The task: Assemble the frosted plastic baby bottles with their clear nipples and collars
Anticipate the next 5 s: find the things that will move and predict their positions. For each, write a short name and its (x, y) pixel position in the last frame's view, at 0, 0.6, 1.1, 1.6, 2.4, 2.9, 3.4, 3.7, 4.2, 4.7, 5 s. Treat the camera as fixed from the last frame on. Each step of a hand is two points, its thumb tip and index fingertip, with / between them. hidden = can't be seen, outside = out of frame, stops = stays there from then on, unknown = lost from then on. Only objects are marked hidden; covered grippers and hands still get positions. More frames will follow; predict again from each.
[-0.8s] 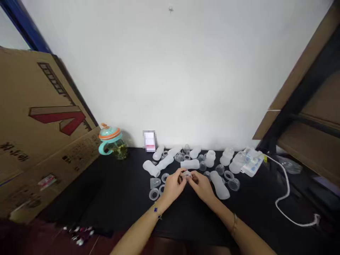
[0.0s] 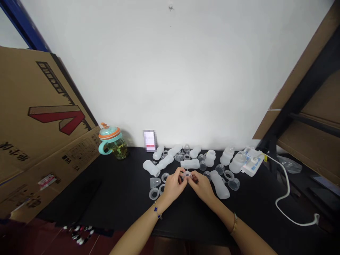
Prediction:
right hand: (188, 177)/(190, 181) (188, 177)/(191, 181) (188, 177)/(191, 181) (188, 176)/(192, 182) (188, 176)/(188, 177) (188, 176)/(193, 183) (189, 177)/(190, 182) (189, 177)/(192, 183) (189, 176)/(194, 184) (189, 177)/(187, 171) (190, 176)/(188, 171)

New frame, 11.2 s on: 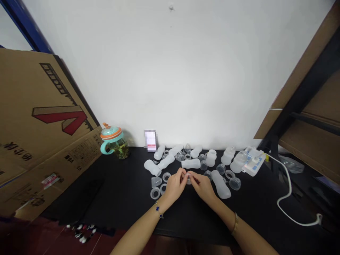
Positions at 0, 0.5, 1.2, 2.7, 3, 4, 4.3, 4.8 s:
clear nipple with collar: (189, 179) (189, 180) (189, 177) (185, 176) (184, 175) (191, 173) (190, 175) (188, 171)
left hand: (188, 175)/(187, 176) (187, 175)/(186, 176) (187, 176)/(188, 175) (183, 176)/(183, 176) (185, 172)/(182, 174) (191, 180)/(189, 171) (193, 180)/(190, 173) (191, 175)/(189, 168)
right hand: (190, 175)/(186, 178) (190, 175)/(185, 176) (190, 175)/(187, 178) (187, 182)/(183, 174) (189, 175)/(189, 165) (193, 169)/(193, 168) (191, 171)/(191, 170) (195, 168)/(188, 170)

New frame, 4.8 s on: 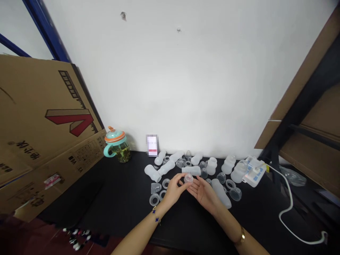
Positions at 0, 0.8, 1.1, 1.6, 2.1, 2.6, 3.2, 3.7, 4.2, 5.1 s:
clear nipple with collar: (189, 178) (189, 180) (188, 179) (189, 180) (189, 180) (186, 176) (183, 172) stops
frosted plastic baby bottle: (221, 194) (221, 194) (221, 194) (221, 194) (219, 194) (216, 174) (196, 179) (195, 178) stops
left hand: (191, 182)/(189, 175) (191, 183)/(190, 176) (190, 182)/(188, 176) (190, 184)/(188, 177) (190, 184)/(188, 177) (188, 179)/(184, 174) (183, 174)/(181, 171) stops
right hand: (195, 176)/(188, 177) (194, 177)/(190, 178) (209, 172)/(209, 174) (213, 186)/(218, 179) (214, 192)/(214, 183) (212, 169)/(211, 164) (198, 173)/(192, 174) (196, 178)/(193, 172) (190, 185)/(191, 177) (191, 186)/(190, 174)

